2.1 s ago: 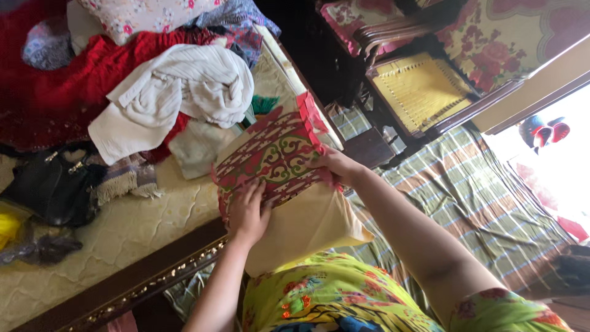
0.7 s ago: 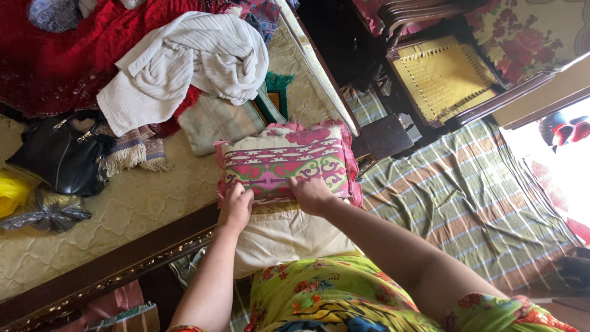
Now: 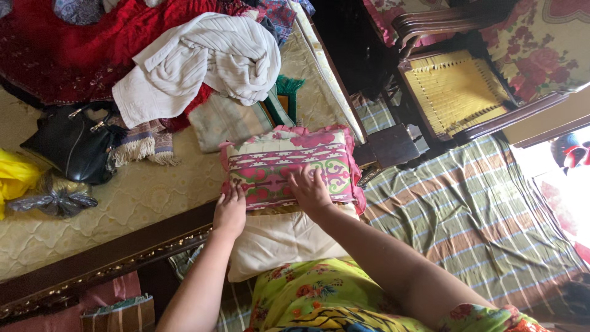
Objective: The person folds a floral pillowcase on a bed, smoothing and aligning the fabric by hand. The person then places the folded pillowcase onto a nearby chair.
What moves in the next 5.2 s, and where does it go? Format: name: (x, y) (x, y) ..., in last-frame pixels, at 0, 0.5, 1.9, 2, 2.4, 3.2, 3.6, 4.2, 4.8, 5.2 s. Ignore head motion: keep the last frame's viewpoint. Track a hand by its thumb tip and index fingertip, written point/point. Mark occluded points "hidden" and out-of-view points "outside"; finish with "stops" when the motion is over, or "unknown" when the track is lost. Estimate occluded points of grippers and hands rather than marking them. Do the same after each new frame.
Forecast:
pink floral ruffled pillowcase with cream cushion inside: (290, 177) (270, 188) (297, 121) (308, 125) (324, 125) (325, 116) (303, 129) (297, 150) (301, 179) (299, 176)
left hand: (237, 201)/(236, 185) (238, 242)/(232, 224) (273, 175)/(242, 136) (280, 172)/(247, 137) (309, 169)/(282, 131) (298, 150)/(283, 120) (283, 162)/(277, 143) (262, 182)/(256, 163) (254, 221)/(238, 216) (272, 212)/(264, 198)
right hand: (298, 192)/(291, 172) (298, 229)/(281, 209) (296, 121)/(299, 108) (309, 117)/(311, 113) (307, 97)/(318, 103) (278, 151)/(289, 157) (306, 151)/(312, 146) (307, 167)/(306, 155) (294, 199)/(286, 190) (304, 192)/(300, 186)

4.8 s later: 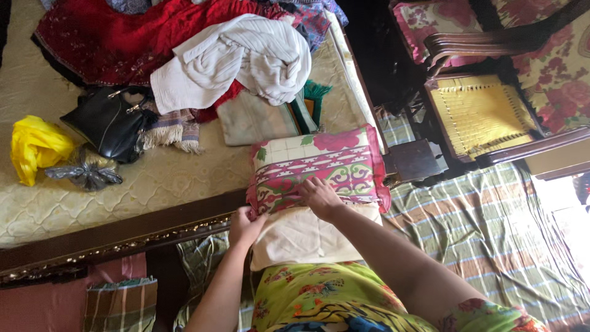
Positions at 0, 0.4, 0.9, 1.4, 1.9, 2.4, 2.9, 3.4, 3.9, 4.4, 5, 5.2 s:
pink floral ruffled pillowcase with cream cushion inside: (316, 180) (315, 176) (313, 173) (306, 175) (290, 184) (293, 187) (293, 178) (295, 173) (346, 121) (333, 117) (322, 116) (315, 122)
left hand: (267, 215)/(251, 209) (285, 208)/(279, 193) (279, 191)/(280, 186) (255, 190)/(255, 181) (244, 219)/(238, 198) (248, 232)/(244, 209) (271, 221)/(255, 192) (336, 199)/(316, 169) (334, 170)/(309, 137) (317, 145)/(306, 119) (319, 142)/(299, 123) (308, 139)/(299, 124)
right hand: (308, 198)/(300, 188) (318, 193)/(314, 186) (319, 193)/(315, 182) (322, 187)/(320, 172) (317, 212)/(305, 186) (322, 220)/(310, 197) (346, 192)/(359, 181) (345, 173)/(345, 179) (344, 136)/(347, 129) (322, 141)/(329, 118) (323, 135)/(324, 132) (314, 161)/(318, 165)

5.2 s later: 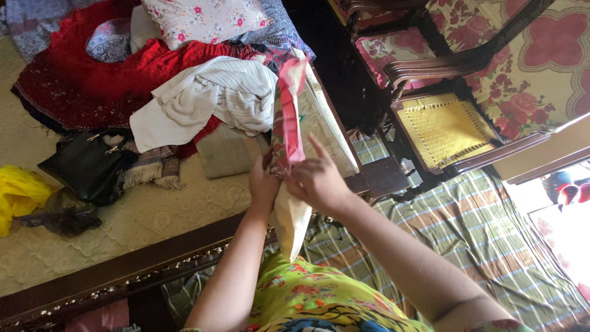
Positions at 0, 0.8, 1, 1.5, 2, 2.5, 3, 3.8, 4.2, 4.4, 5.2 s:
pink floral ruffled pillowcase with cream cushion inside: (289, 143) (309, 143) (319, 150) (292, 186) (289, 191) (292, 188) (289, 186) (298, 183) (297, 183) (295, 186) (294, 188)
left hand: (285, 160)/(276, 147) (284, 197)/(282, 193) (285, 197)/(282, 195) (288, 204)/(283, 202) (293, 225)/(289, 218) (299, 228)/(286, 224) (300, 226)/(285, 211) (261, 216)/(261, 208) (265, 215)/(263, 212) (267, 219)/(264, 217) (271, 226)/(267, 223)
right hand: (291, 179)/(296, 183) (339, 155)/(337, 154) (358, 156)/(356, 153) (359, 191)/(365, 189) (312, 214)/(308, 207) (308, 207)/(307, 203) (303, 223)/(303, 217) (313, 211)/(307, 206) (310, 222)/(306, 208) (312, 255)/(309, 212) (320, 247)/(306, 216)

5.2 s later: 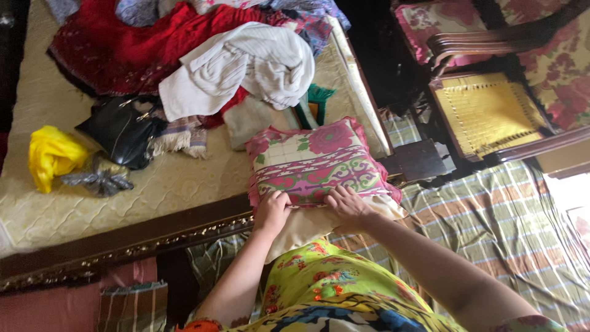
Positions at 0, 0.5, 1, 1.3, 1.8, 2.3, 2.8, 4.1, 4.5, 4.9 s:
pink floral ruffled pillowcase with cream cushion inside: (316, 170) (313, 172) (306, 174) (313, 169) (311, 161) (342, 119) (350, 117) (273, 157) (284, 174) (287, 171)
left hand: (290, 206)/(287, 203) (289, 209)/(286, 206) (311, 212)/(305, 214) (285, 213)/(261, 210) (288, 201)/(271, 186) (298, 178)/(285, 155) (313, 161)/(299, 155) (241, 190)/(236, 186) (235, 217)/(218, 213) (282, 233)/(269, 197)
right hand: (338, 232)/(326, 199) (328, 226)/(325, 195) (338, 190)/(337, 187) (322, 217)/(318, 198) (290, 181)/(293, 165) (305, 118)/(314, 128) (310, 129)/(319, 134) (325, 193)/(319, 181) (320, 185)/(315, 178) (313, 213)/(316, 174)

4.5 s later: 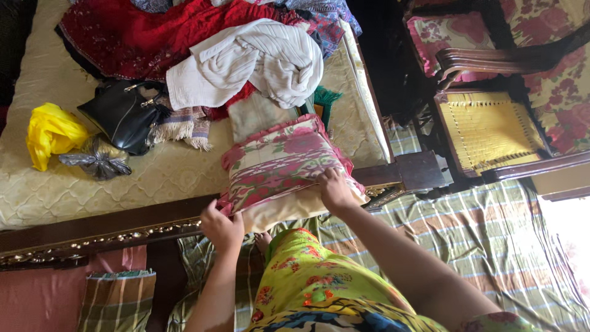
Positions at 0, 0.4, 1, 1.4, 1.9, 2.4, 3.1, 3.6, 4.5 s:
pink floral ruffled pillowcase with cream cushion inside: (288, 171) (292, 168) (289, 164) (292, 173) (286, 171) (346, 133) (323, 169) (323, 174) (328, 168)
left hand: (234, 209)/(218, 203) (281, 229)/(271, 192) (276, 212)/(272, 203) (279, 206)/(277, 204) (275, 218)/(275, 215) (319, 205)/(306, 175) (268, 209)/(266, 191) (298, 205)/(286, 189) (290, 198)/(291, 196)
right hand: (323, 186)/(318, 178) (314, 212)/(320, 174) (319, 205)/(313, 184) (321, 194)/(323, 187) (342, 181)/(347, 185) (331, 127)/(336, 114) (285, 211)/(275, 198) (334, 233)/(325, 195) (331, 207)/(330, 193)

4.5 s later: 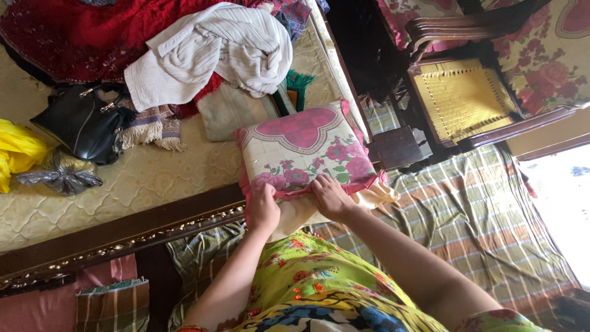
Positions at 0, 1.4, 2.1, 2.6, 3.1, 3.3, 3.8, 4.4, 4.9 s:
pink floral ruffled pillowcase with cream cushion inside: (306, 159) (284, 164) (276, 164) (275, 161) (278, 162) (278, 159) (285, 155) (284, 163) (286, 160)
left hand: (271, 194)/(272, 192) (258, 214)/(257, 204) (291, 211)/(272, 185) (318, 197)/(301, 161) (292, 167)/(294, 170) (290, 174)/(293, 175) (268, 205)/(248, 182) (224, 208)/(225, 208) (235, 202)/(239, 212)
right hand: (314, 198)/(311, 184) (310, 198)/(305, 181) (326, 187)/(335, 172) (325, 190)/(336, 182) (320, 186)/(323, 186) (316, 195)/(322, 194) (345, 180)/(348, 175) (266, 216)/(262, 180) (251, 202)/(253, 176)

